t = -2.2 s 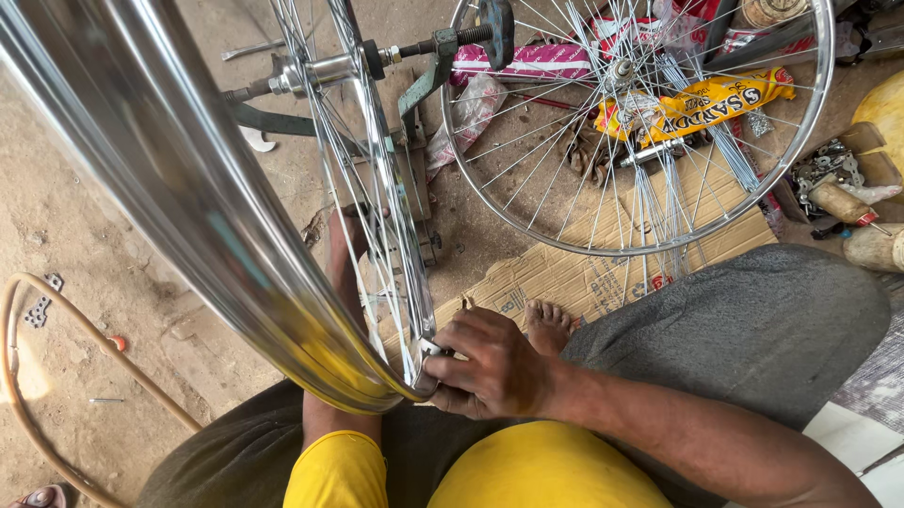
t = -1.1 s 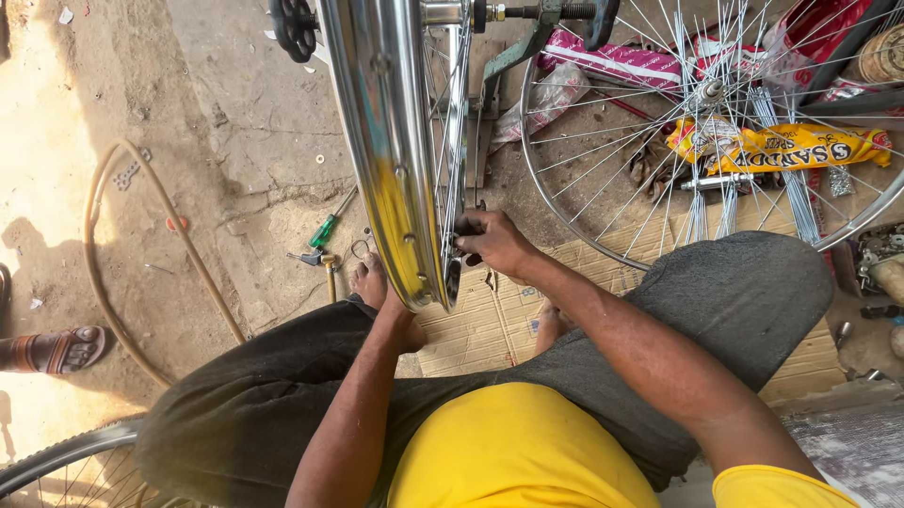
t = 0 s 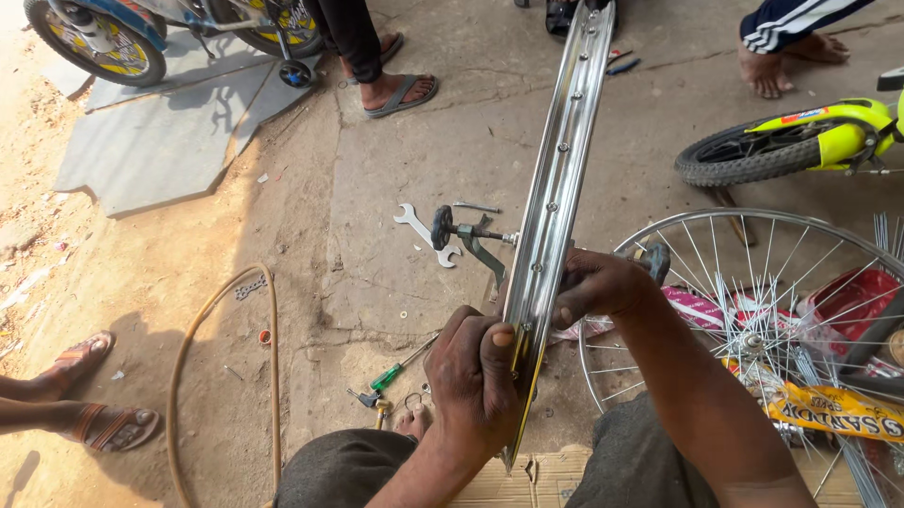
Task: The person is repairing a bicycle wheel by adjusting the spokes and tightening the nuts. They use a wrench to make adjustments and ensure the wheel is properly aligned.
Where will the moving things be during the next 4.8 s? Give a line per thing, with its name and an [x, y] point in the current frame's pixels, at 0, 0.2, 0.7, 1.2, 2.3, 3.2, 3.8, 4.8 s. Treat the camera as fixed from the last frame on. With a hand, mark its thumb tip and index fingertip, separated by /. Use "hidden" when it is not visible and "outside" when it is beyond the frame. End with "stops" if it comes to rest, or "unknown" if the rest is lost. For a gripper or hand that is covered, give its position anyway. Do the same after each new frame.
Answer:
chrome spoked bicycle wheel: [551, 233] [549, 227] [542, 232] [547, 234] [536, 242] stops
left hand: [504, 324]/[507, 342] [485, 333]/[493, 345] [493, 349]/[483, 340] [471, 329]/[474, 313] [483, 322]/[483, 317] [477, 322]/[478, 317] [479, 336]/[483, 331] [497, 358]/[497, 335]
right hand: [560, 323]/[520, 309] [564, 335]/[511, 310] [537, 342]/[495, 288] [486, 333]/[503, 301] [504, 343]/[503, 303] [542, 300]/[522, 287] [491, 324]/[527, 317] [529, 242]/[532, 219]

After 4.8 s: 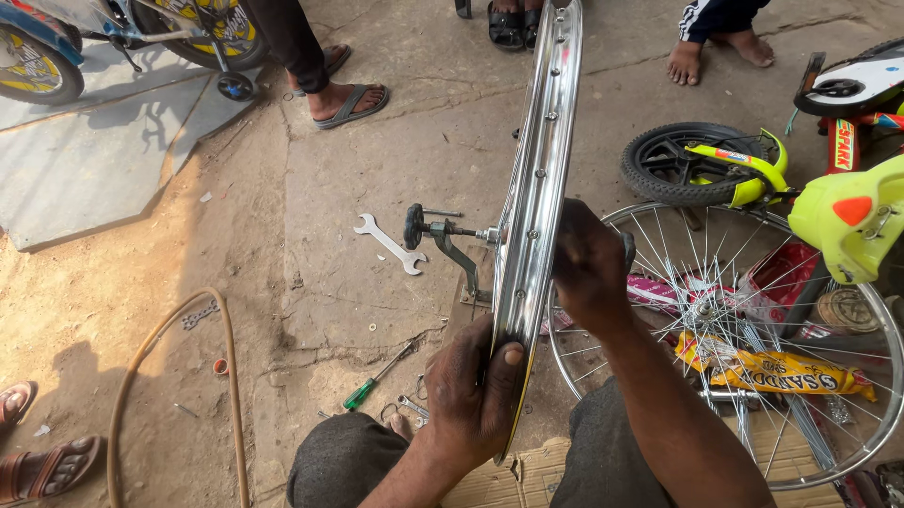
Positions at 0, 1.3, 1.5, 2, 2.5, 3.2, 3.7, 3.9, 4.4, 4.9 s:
left hand: [512, 348]/[507, 326] [522, 357]/[519, 336] [523, 363]/[519, 342] [517, 364]/[519, 359] [532, 360]/[514, 325] [515, 344]/[507, 310] [513, 345]/[501, 314] [513, 347]/[507, 321] [525, 362]/[522, 334] [520, 357]/[518, 330]
right hand: [530, 233]/[530, 212] [538, 256]/[542, 221] [537, 277]/[535, 240] [529, 265]/[550, 245] [595, 220]/[611, 204] [551, 265]/[534, 267] [490, 290]/[536, 292] [522, 330]/[532, 303] [568, 326]/[522, 289] [499, 308]/[543, 295]

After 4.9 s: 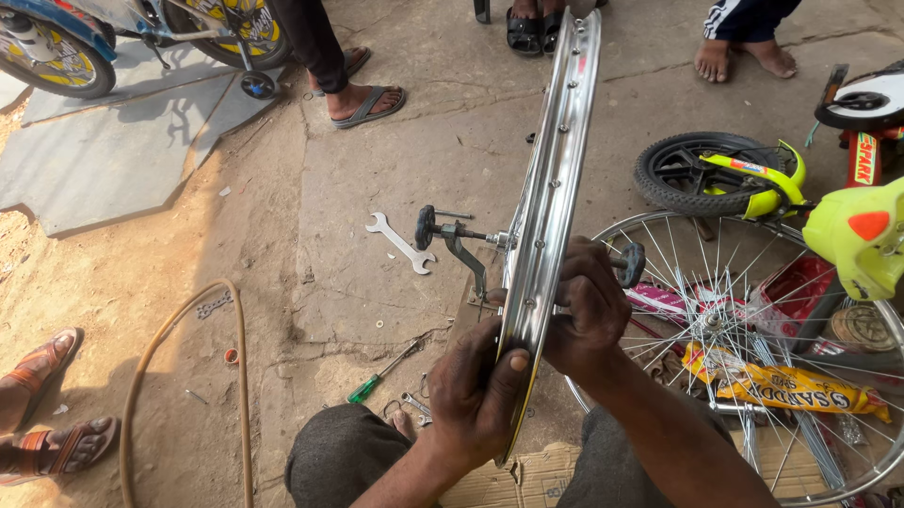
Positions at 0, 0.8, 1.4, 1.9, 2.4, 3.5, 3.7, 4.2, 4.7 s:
chrome spoked bicycle wheel: [538, 240] [545, 245] [551, 254] [544, 270] [543, 277] stops
small round metal spoke wrench: hidden hidden [586, 288] [569, 306] [564, 329] hidden hidden hidden hidden
left hand: [519, 355]/[518, 328] [529, 361]/[523, 339] [547, 332]/[521, 268] [567, 293]/[554, 228] [461, 385]/[462, 393] [487, 456]/[479, 439] [481, 453]/[479, 442] [483, 452]/[476, 439] [485, 448]/[483, 432]
right hand: [499, 306]/[542, 293] [569, 246]/[566, 235] [591, 289]/[581, 270] [577, 320]/[555, 296] [562, 325]/[558, 308] [515, 338]/[514, 345] [509, 348]/[512, 347] [523, 332]/[522, 333] [514, 341]/[514, 347]

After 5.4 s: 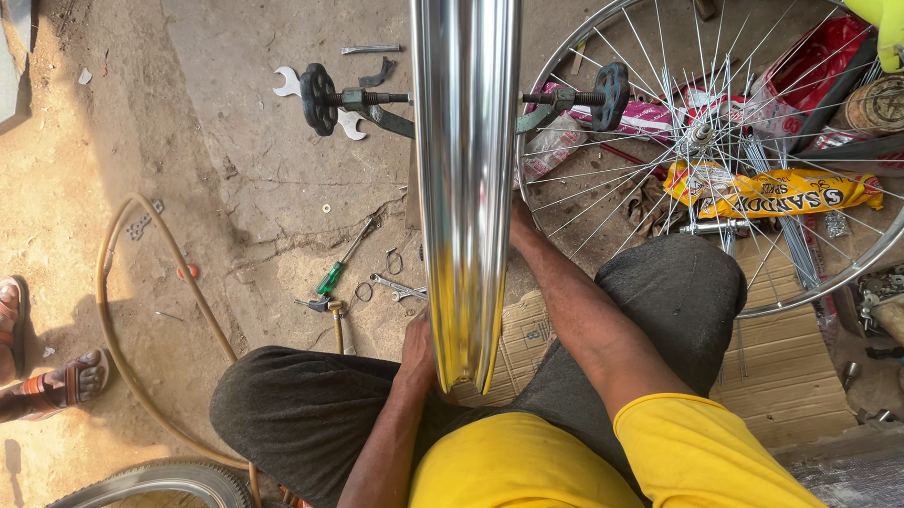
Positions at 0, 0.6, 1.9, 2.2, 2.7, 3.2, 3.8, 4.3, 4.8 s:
chrome spoked bicycle wheel: [463, 155] [437, 145] [494, 154] [484, 133] [457, 89] [446, 84] [477, 57] [487, 33] [457, 22]
small round metal spoke wrench: hidden hidden [537, 280] [539, 256] [506, 138] hidden hidden hidden hidden
left hand: [454, 321]/[452, 312] [455, 384]/[447, 375] [465, 409]/[479, 372] [478, 357]/[478, 313] [446, 185]/[422, 112] [422, 118]/[390, 45] [417, 140]/[368, 42] [394, 177]/[358, 60] [390, 181]/[377, 88]
right hand: [486, 188]/[487, 192] [484, 214]/[488, 209] [561, 292]/[551, 268] [566, 285]/[555, 250] [478, 152]/[481, 120] [492, 126]/[477, 90] [496, 92]/[451, 65] [501, 126]/[487, 85] [453, 163]/[486, 96]

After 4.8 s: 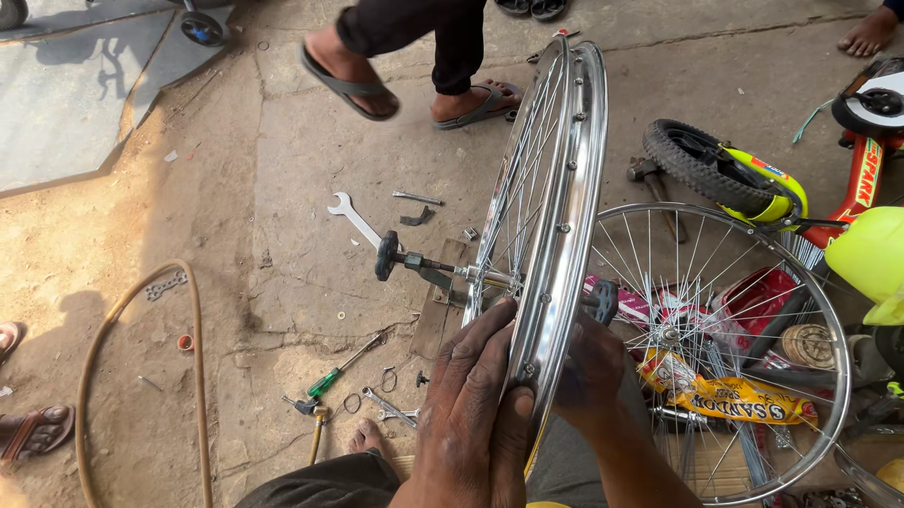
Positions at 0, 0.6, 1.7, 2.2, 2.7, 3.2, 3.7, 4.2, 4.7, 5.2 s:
chrome spoked bicycle wheel: [545, 271] [543, 276] [532, 296] [537, 301] [535, 302] [545, 291] [558, 285] [533, 317] [519, 341] [517, 324]
left hand: [523, 383]/[516, 322] [521, 379]/[511, 315] [519, 382]/[510, 322] [525, 387]/[514, 323] [519, 378]/[508, 318] [528, 392]/[516, 336] [523, 430]/[512, 369] [491, 457]/[489, 375] [493, 444]/[488, 365] [493, 437]/[494, 382]
right hand: [526, 354]/[558, 320] [551, 370]/[534, 327] [536, 331]/[535, 315] [530, 363]/[526, 311] [514, 336]/[548, 316] [553, 288]/[541, 279] [556, 366]/[561, 355] [536, 376]/[512, 364] [525, 388]/[528, 381] [539, 363]/[541, 353]

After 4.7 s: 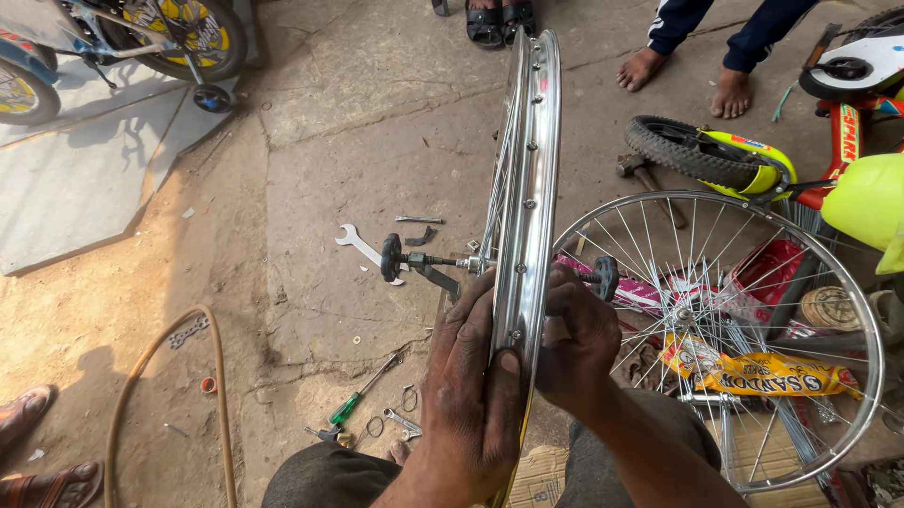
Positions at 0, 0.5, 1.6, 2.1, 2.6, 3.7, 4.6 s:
left hand: [505, 352]/[494, 282] [506, 353]/[503, 308] [511, 345]/[493, 294] [516, 358]/[499, 302] [494, 304]/[486, 274] [512, 339]/[492, 288] [517, 325]/[498, 279]
right hand: [533, 311]/[536, 307] [547, 302]/[548, 292] [533, 293]/[532, 285] [536, 265]/[505, 262] [544, 228]/[531, 229] [534, 257]/[506, 253] [548, 313]/[533, 298]

